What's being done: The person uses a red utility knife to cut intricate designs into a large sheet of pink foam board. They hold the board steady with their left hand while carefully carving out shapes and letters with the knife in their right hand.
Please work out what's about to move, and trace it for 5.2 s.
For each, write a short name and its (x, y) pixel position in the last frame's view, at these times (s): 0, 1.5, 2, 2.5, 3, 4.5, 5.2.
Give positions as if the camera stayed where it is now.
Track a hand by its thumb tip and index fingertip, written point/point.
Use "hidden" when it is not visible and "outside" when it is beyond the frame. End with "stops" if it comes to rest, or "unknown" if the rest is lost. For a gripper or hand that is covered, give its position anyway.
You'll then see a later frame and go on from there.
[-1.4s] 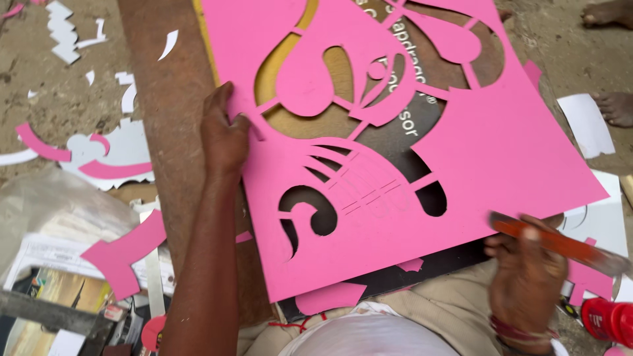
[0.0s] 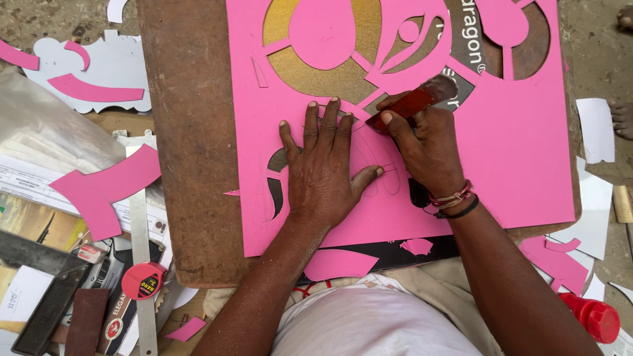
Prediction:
red utility knife: (412, 104) (400, 100) (410, 111) (425, 126) (431, 139) (398, 100) (404, 104)
right hand: (386, 112)/(382, 108) (379, 117)/(393, 137) (389, 126)/(395, 139) (401, 141)/(401, 150) (408, 152)/(407, 157) (379, 113)/(395, 122) (390, 124)/(395, 135)

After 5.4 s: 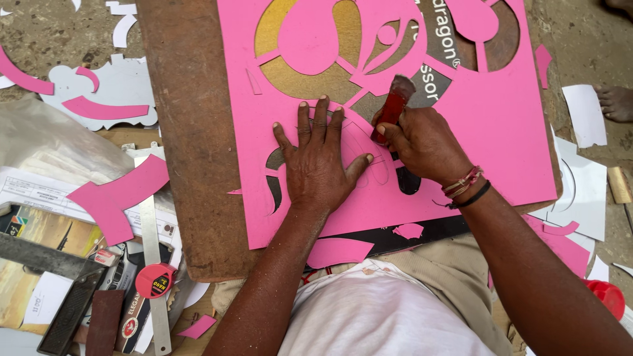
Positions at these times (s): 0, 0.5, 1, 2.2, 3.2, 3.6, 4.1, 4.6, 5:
red utility knife: (393, 108) (406, 127) (410, 107) (376, 100) (398, 122) (403, 135) (423, 121) (386, 97) (381, 100)
right hand: (379, 125)/(387, 137) (390, 144)/(401, 154) (387, 117)/(381, 114) (359, 116)/(367, 127) (378, 136)/(382, 147) (382, 145)/(385, 158) (391, 130)/(385, 133) (363, 111)/(361, 109) (364, 114)/(377, 123)

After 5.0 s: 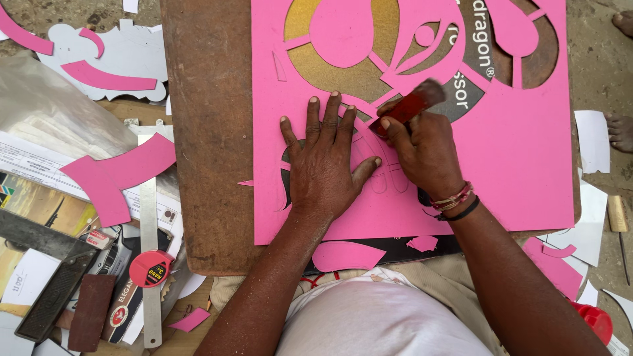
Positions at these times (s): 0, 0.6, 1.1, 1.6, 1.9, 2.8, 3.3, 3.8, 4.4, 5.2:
red utility knife: (407, 108) (408, 116) (416, 144) (461, 155) (440, 114) (392, 99) (416, 142) (463, 143) (452, 139) (488, 195)
left hand: (379, 165)/(349, 108) (378, 167)/(348, 111) (378, 166)/(348, 110) (378, 168)/(348, 111) (378, 169)/(348, 113) (379, 167)/(348, 111) (378, 168)/(349, 113) (375, 166)/(345, 112) (377, 168)/(346, 113) (361, 182)/(369, 175)
right hand: (386, 120)/(398, 131) (391, 135)/(401, 145) (398, 159)/(411, 172) (431, 151)/(431, 142) (412, 128)/(405, 126) (382, 122)/(389, 130) (397, 161)/(418, 176) (432, 148)/(427, 143) (425, 152)/(419, 154) (455, 191)/(448, 183)

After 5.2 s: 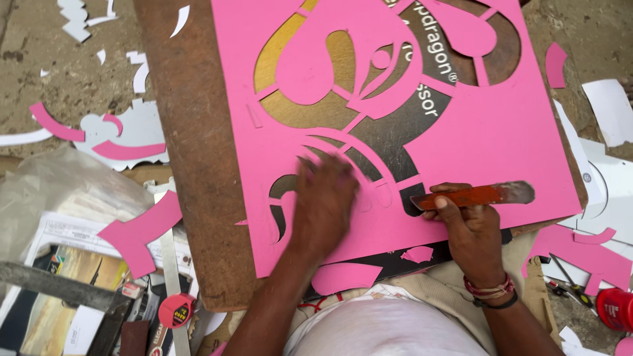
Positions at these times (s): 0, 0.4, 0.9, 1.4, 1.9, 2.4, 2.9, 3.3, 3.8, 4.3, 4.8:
red utility knife: (473, 196) (467, 197) (459, 186) (428, 162) (404, 156) (391, 148) (398, 159) (400, 165) (403, 167) (400, 174) (402, 184)
short curved pink foam strip: hidden (386, 269) (382, 282) stops
left hand: (349, 204)/(356, 195) (366, 255)/(362, 220) (361, 258)/(364, 221) (358, 243)/(356, 199) (373, 247)/(349, 184) (371, 244)/(347, 183) (373, 244)/(348, 184) stops
right hand: (439, 197)/(433, 190) (435, 199)/(429, 191) (425, 191)/(418, 182) (399, 172)/(394, 168) (378, 167)/(376, 162) (374, 166)/(380, 171) (379, 174)/(379, 171) (381, 181)/(383, 181) (388, 186)/(402, 194) (386, 191)/(403, 201) (393, 196)/(381, 189)

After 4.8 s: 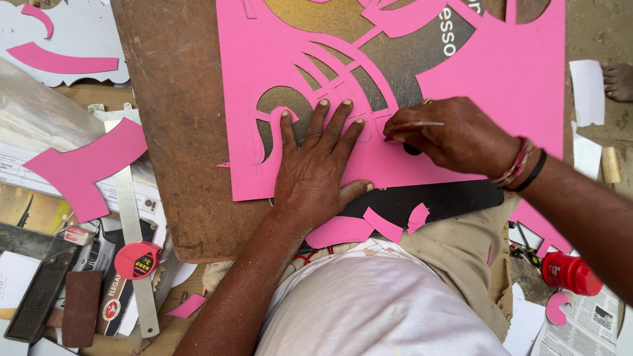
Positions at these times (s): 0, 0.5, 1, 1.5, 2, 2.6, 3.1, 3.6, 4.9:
large pink foam board with cut-out design: (392, 26) (392, 26) (404, 8) stops
red utility knife: (413, 128) (420, 145) (471, 85) (464, 87) (449, 80) (452, 93) (457, 105) (461, 113) (466, 119)
left hand: (371, 192)/(355, 123) (371, 192)/(358, 122) (385, 183)/(368, 113) (387, 183)/(368, 112) (391, 185)/(388, 112) stops
right hand: (400, 140)/(388, 131) (418, 149)/(398, 139) (438, 94)/(432, 91) (433, 92)/(426, 89) (425, 91)/(419, 88) (425, 106)/(419, 101) (430, 112)/(424, 110) (432, 119)/(425, 119) (432, 122)/(426, 124)

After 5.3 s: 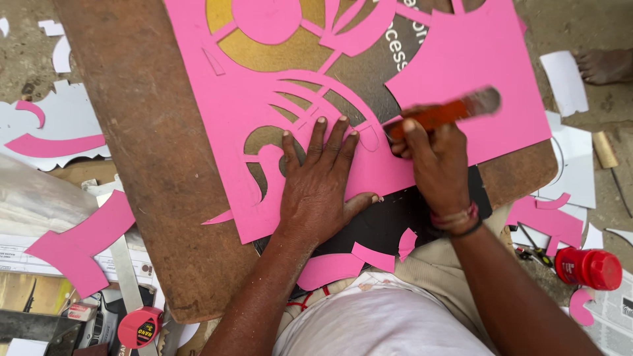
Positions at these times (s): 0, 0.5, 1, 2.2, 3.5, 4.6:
red utility knife: (442, 115) (422, 100) (400, 92) (425, 122) (398, 99) (382, 112)
right hand: (409, 122)/(403, 120) (393, 110)/(387, 107) (384, 111)/(382, 117) (396, 132)/(390, 136) (375, 117)/(371, 113) (372, 132)/(393, 144)

